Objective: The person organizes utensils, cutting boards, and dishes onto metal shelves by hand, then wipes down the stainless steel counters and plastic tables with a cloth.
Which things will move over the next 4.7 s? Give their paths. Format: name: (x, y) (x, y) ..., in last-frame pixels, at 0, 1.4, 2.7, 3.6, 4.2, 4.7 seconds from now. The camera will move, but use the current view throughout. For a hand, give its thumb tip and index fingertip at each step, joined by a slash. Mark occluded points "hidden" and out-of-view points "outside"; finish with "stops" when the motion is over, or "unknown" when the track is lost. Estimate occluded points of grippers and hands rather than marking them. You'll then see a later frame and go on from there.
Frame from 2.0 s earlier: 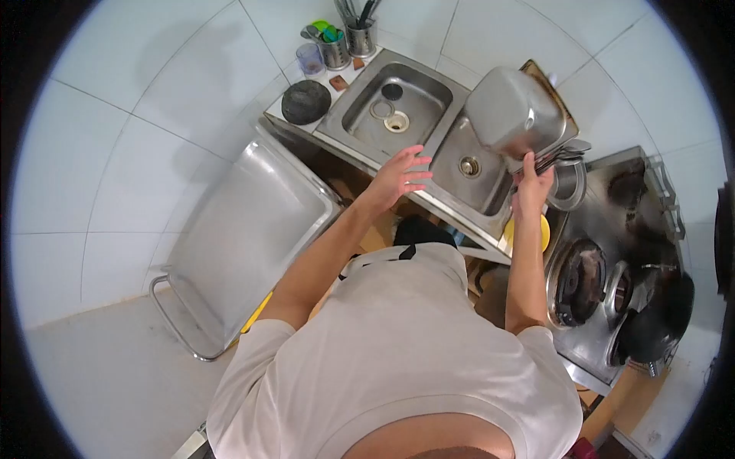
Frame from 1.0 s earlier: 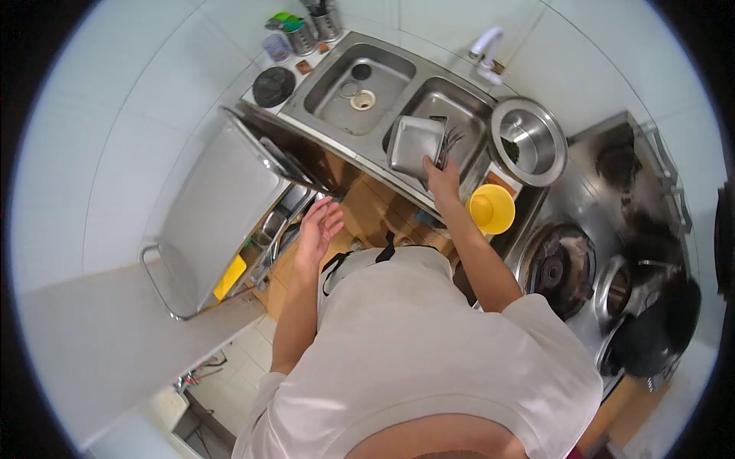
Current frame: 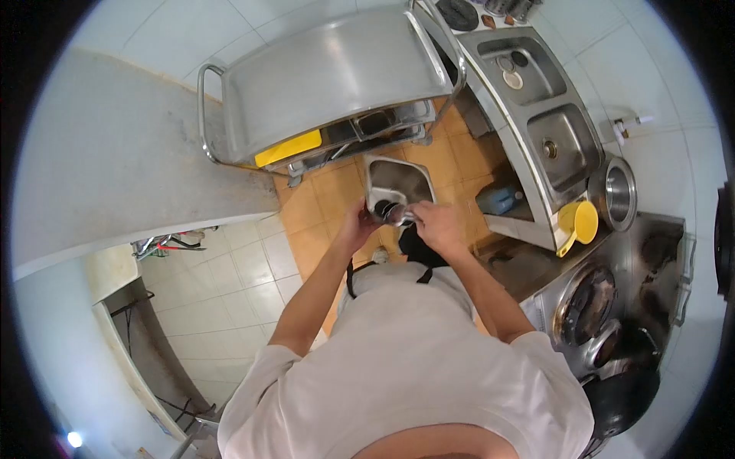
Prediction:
square stainless steel food pan: (397, 187) (372, 119) (349, 103) hidden hidden hidden
bunch of metal spoons: (395, 213) (372, 139) (382, 153) (374, 161) (375, 159) (361, 163)
left hand: (361, 199)/(376, 198) (353, 128)/(357, 129) (322, 107)/(330, 105) (325, 76)/(317, 69) (358, 168)/(357, 161) (369, 166)/(370, 162)
right hand: (418, 215)/(411, 208) (388, 132)/(380, 127) (375, 163)/(377, 166) (371, 170)/(375, 170) (372, 168)/(377, 173) (364, 177)/(364, 175)

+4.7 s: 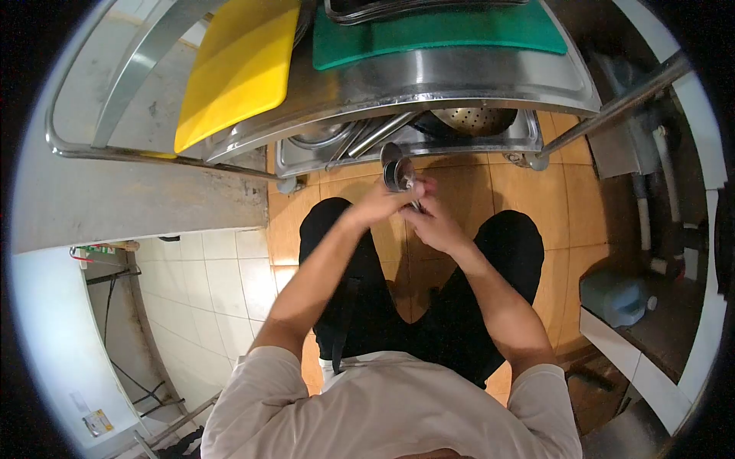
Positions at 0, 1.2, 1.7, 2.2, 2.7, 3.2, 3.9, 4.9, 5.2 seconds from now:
bunch of metal spoons: (401, 174) (417, 176) (422, 176) (415, 180) (412, 179) (413, 178) (417, 177) (411, 183) (412, 182)
metal tongs: (349, 141) (349, 141) (345, 141) (354, 127) (361, 128) (354, 128) (347, 144) (345, 131) (347, 138)
left hand: (420, 185)/(423, 177) (360, 147)/(352, 137) (329, 164)/(321, 156) (344, 142)/(345, 135) (346, 142)/(349, 139) (346, 141)/(338, 137) (329, 167)/(329, 160) (342, 140)/(335, 137) (336, 154)/(335, 151)
right hand: (400, 212)/(402, 206) (414, 209)/(422, 212) (418, 210)/(426, 211) stops

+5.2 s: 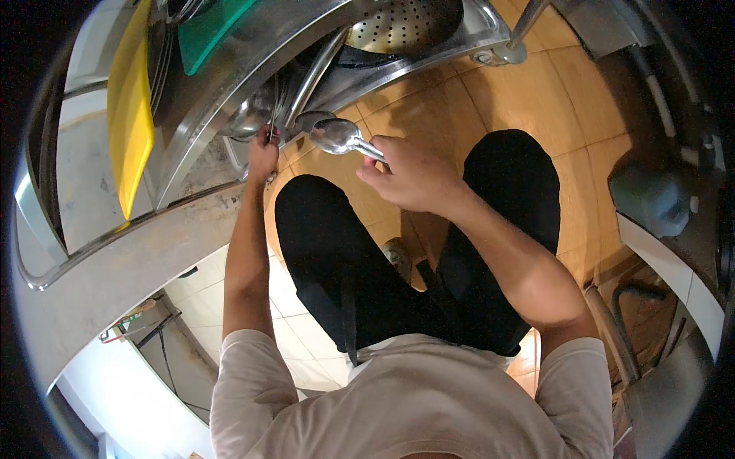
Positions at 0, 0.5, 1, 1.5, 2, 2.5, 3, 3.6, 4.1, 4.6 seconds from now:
bunch of metal spoons: (340, 137) (339, 140) (341, 143) (331, 123) (336, 116) (342, 103) (348, 100) (355, 106) (353, 115) (342, 129)
metal tongs: (276, 115) (281, 122) (279, 126) (279, 136) stops
yellow cutting board: (131, 109) (131, 109) (131, 109) (131, 109) (131, 109) (131, 109) (131, 109) (131, 109) (122, 111) (118, 89)
left hand: (277, 135)/(276, 132) (283, 159)/(280, 154) (280, 160)/(267, 146) (338, 142)/(312, 82) (336, 113)/(338, 83) (344, 96)/(338, 63) (352, 107)/(337, 59) (361, 114)/(353, 72) (147, 169)/(124, 130) (124, 179)/(114, 138)
right hand: (363, 170)/(379, 166) (363, 171)/(380, 168) (363, 172)/(383, 171) (355, 145)/(367, 174) (355, 138)/(359, 168) (357, 131)/(357, 138) (369, 129)/(363, 134) (371, 132)/(376, 135) (371, 140)/(387, 149) (367, 154)/(384, 161)

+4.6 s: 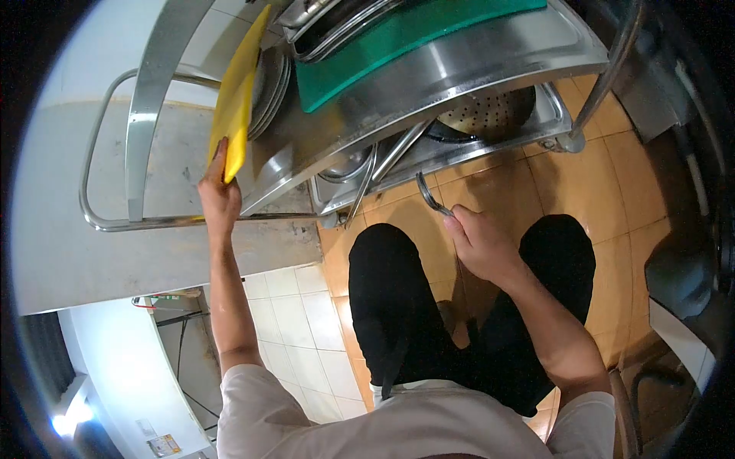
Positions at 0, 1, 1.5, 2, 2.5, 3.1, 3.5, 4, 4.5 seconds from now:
bunch of metal spoons: (431, 197) (438, 195) (295, 99) (258, 115) (265, 96) (279, 83) (275, 91) (275, 91) (282, 99)
yellow cutting board: (237, 98) (225, 127) (242, 141) (239, 141) (235, 152) (242, 147) stops
left hand: (225, 178)/(227, 140) (262, 209)/(251, 190) (243, 167)/(249, 157) (237, 151)/(248, 142) unknown
right hand: (446, 222)/(458, 231) (444, 218)/(460, 225) (274, 156)/(290, 130) (241, 139)/(253, 127) (250, 134)/(263, 121) (260, 124)/(287, 104) (260, 128)/(284, 108) (261, 128)/(285, 106) (258, 135)/(290, 108)

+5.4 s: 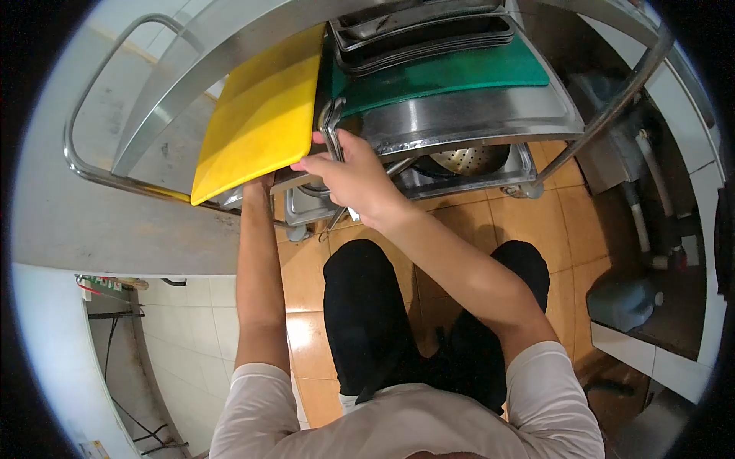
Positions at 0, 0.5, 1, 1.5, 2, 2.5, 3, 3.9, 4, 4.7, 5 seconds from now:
bunch of metal spoons: (333, 129) (338, 135) (331, 120) (325, 118) (322, 119) (321, 116) (325, 111) (315, 102) (312, 101) hidden hidden
yellow cutting board: (262, 115) (261, 113) (259, 123) (257, 129) (254, 131) (254, 131) (260, 123) (253, 136) (252, 137) (273, 170) (264, 177)
right hand: (302, 157)/(308, 140) (306, 157)/(313, 138) (296, 140)/(310, 128) (289, 141)/(303, 131) (289, 145)/(303, 133) (292, 142)/(301, 130) (297, 137)/(299, 124) (288, 134)/(296, 121) (287, 134)/(294, 119) (327, 157)/(328, 153) (308, 172)/(305, 149)

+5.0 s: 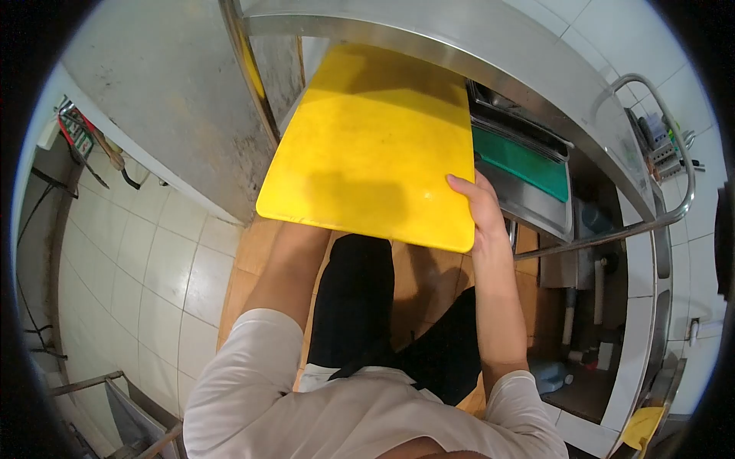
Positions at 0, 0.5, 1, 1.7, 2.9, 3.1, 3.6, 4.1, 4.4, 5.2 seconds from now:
yellow cutting board: (373, 147) (385, 207) (380, 145) (376, 132) (469, 263) (479, 271) (484, 266) stops
stack of white plates: hidden hidden hidden hidden (429, 92) (429, 92) (405, 83) (413, 85) (398, 79) (397, 82)
left hand: (313, 142)/(329, 131) (304, 142)/(321, 130) (292, 132)/(309, 121) (292, 112)/(319, 109) (391, 278)/(408, 238) (435, 256)/(444, 230) (348, 85)/(349, 87) (370, 84)/(367, 86) (361, 81)/(347, 75) (367, 88)/(367, 91)
right hand: (448, 179)/(442, 158) (495, 266)/(484, 229) (453, 163)/(444, 147) (441, 132)/(424, 131) (514, 320)/(512, 295) (513, 328)/(516, 307) (514, 312)/(518, 296) stops

